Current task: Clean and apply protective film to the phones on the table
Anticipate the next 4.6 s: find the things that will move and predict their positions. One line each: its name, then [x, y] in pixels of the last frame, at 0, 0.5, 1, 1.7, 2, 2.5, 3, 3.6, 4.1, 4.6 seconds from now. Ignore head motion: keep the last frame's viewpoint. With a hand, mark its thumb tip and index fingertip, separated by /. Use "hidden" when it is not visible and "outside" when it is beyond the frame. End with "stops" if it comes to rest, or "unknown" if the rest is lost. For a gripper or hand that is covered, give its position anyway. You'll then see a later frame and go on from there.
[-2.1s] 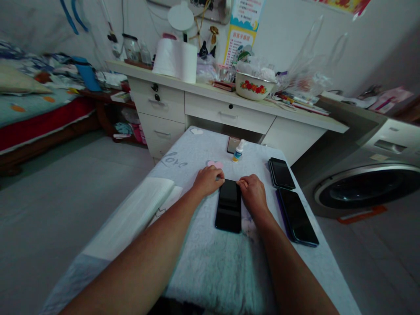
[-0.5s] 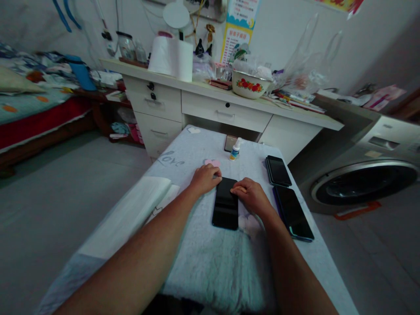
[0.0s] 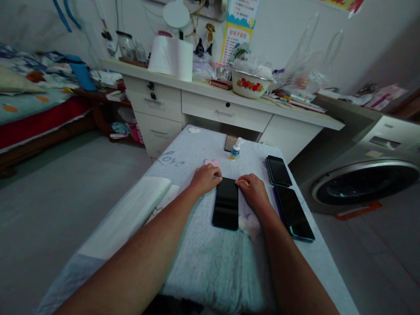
small orange cleaning cloth: [241, 182] [243, 196] [241, 203] [222, 203] [231, 203] [241, 202] [227, 200] [222, 190] [222, 199] [224, 186]
right hand: [238, 182]/[237, 183] [239, 198]/[238, 198] [236, 207]/[235, 208] [218, 203]/[215, 207] [228, 204]/[225, 208] [237, 204]/[235, 207] [223, 201]/[220, 204] [220, 188]/[218, 191] [218, 197]/[216, 202] [222, 185]/[220, 187]

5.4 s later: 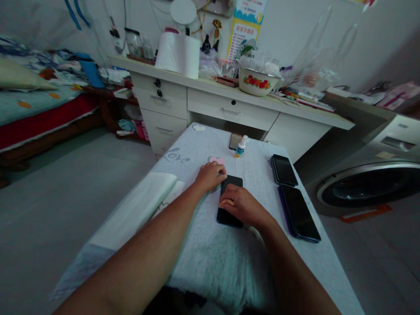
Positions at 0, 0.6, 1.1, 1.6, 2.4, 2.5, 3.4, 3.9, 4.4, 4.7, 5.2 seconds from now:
small orange cleaning cloth: [227, 202] [227, 202] [227, 215] [231, 217] [230, 198] [229, 201] [233, 206] [231, 204] [236, 217] [237, 214] [233, 200]
right hand: [222, 204]/[221, 209] [222, 204]/[221, 208] [222, 219]/[220, 224] [229, 220]/[225, 227] [227, 197]/[225, 201] [225, 200]/[223, 204] [229, 210]/[228, 214] [227, 205]/[225, 209] [233, 223]/[230, 228] [235, 220]/[232, 224] [229, 201]/[227, 204]

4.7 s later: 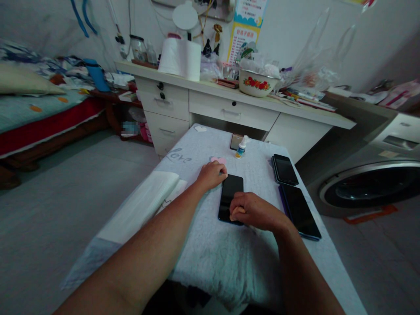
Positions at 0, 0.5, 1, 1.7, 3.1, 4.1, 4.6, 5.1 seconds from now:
small orange cleaning cloth: [238, 211] [233, 198] [234, 212] [240, 198] [237, 205] [244, 217] [234, 215] [228, 216]
right hand: [235, 216]/[232, 220] [229, 199]/[228, 201] [229, 216]/[228, 217] [235, 198]/[234, 200] [231, 205]/[230, 207] [240, 221]/[236, 225] [230, 218]/[227, 222] [224, 217]/[222, 221]

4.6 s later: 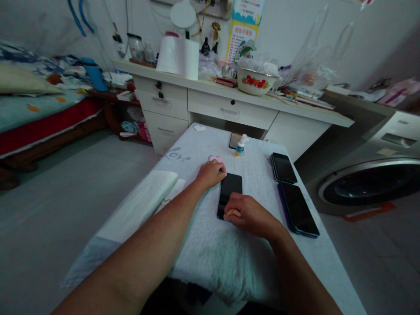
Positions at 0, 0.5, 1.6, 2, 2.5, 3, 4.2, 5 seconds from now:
small orange cleaning cloth: [232, 214] [227, 214] [244, 216] [242, 206] [239, 203] [245, 216] [247, 213] [246, 195]
right hand: [229, 216]/[226, 220] [223, 215]/[221, 219] [244, 220]/[240, 225] [238, 209]/[237, 211] [236, 204]/[234, 206] [243, 221]/[239, 226] [243, 219]/[240, 221] [241, 197]/[240, 197]

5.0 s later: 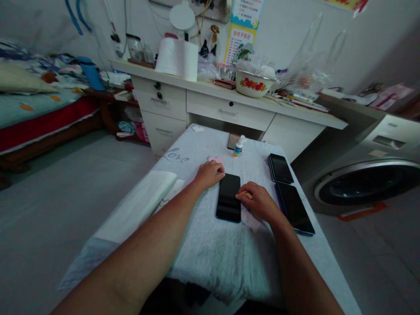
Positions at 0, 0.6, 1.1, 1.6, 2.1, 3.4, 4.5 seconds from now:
small orange cleaning cloth: [244, 195] [243, 184] [243, 202] [242, 206] [242, 185] [244, 190] [242, 173]
right hand: [239, 197]/[238, 197] [239, 184]/[239, 185] [239, 205]/[237, 206] [236, 210]/[236, 212] [237, 187]/[237, 187] [238, 194]/[239, 194] [238, 174]/[238, 175]

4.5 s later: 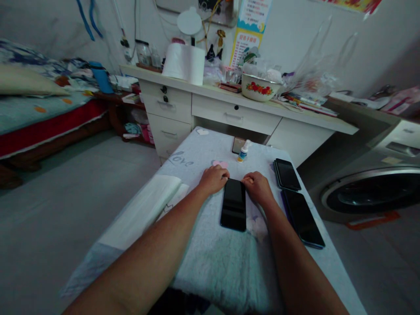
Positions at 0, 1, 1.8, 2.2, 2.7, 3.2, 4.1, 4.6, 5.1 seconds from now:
small orange cleaning cloth: [248, 179] [234, 177] [239, 178] [236, 179] [247, 180] [238, 180] [244, 179] [233, 178] [230, 179]
right hand: [244, 180]/[243, 181] [232, 176]/[230, 178] [236, 178]/[234, 179] [234, 178]/[232, 180] [244, 182]/[243, 183] [236, 179]/[235, 180] [241, 180]/[241, 182] [231, 176]/[230, 179] [228, 179]/[226, 180]

